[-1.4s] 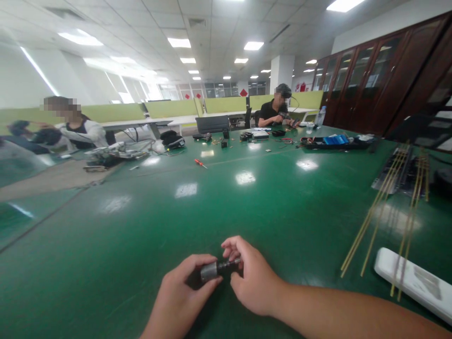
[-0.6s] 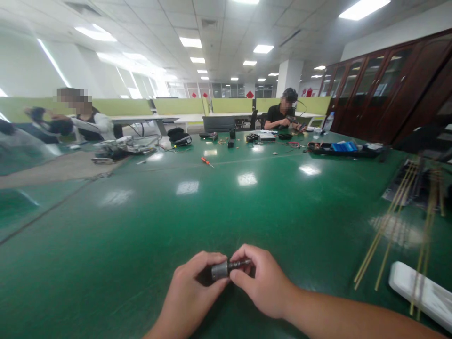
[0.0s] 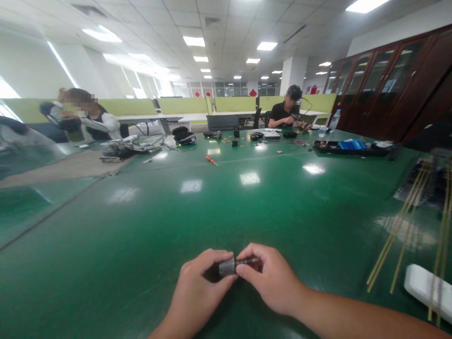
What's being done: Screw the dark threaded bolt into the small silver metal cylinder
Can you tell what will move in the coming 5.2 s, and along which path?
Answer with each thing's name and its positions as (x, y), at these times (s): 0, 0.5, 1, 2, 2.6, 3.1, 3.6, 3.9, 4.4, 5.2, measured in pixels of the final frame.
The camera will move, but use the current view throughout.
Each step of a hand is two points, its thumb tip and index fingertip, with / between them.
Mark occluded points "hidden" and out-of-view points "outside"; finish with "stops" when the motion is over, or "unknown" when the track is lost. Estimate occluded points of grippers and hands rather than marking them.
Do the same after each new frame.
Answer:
small silver metal cylinder: (227, 267) (227, 267) (227, 270) (226, 271) (225, 273) (224, 273) (221, 270) (220, 270) (218, 270) (217, 268)
left hand: (233, 272)/(232, 259) (233, 271)/(234, 259) (233, 273)/(233, 260) (230, 275)/(232, 262) (231, 277)/(231, 264) (229, 276)/(229, 263) (227, 274)/(226, 261) (227, 274)/(226, 262) (225, 273)/(225, 260) (223, 273)/(222, 258)

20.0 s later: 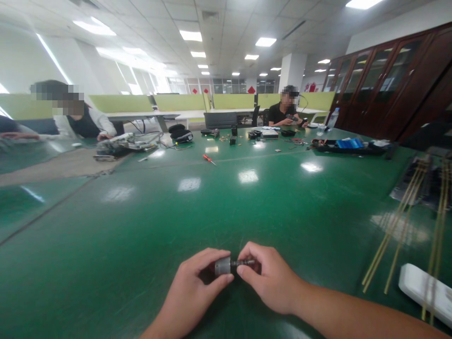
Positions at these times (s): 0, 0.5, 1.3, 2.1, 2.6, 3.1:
small silver metal cylinder: (222, 266) (222, 265) (219, 263) (217, 262) stops
dark threaded bolt: (242, 263) (242, 262) (239, 259) (237, 259) stops
left hand: (230, 274)/(231, 259) (230, 273)/(230, 258) (228, 271)/(227, 255) (225, 270)/(223, 254) stops
right hand: (241, 269)/(241, 270) (242, 268)/(242, 269) (242, 264)/(243, 266) (243, 262)/(244, 267) (244, 260)/(245, 264) (245, 258)/(245, 262)

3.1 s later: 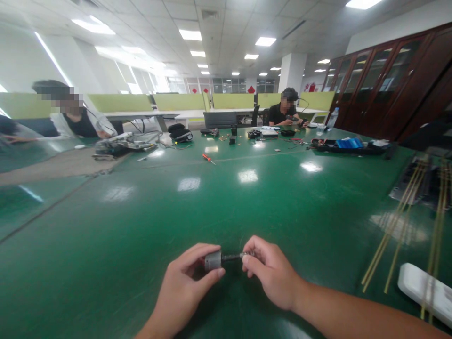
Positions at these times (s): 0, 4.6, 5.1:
right hand: (244, 258)/(244, 262) (224, 306)/(234, 332) (235, 263)/(240, 291)

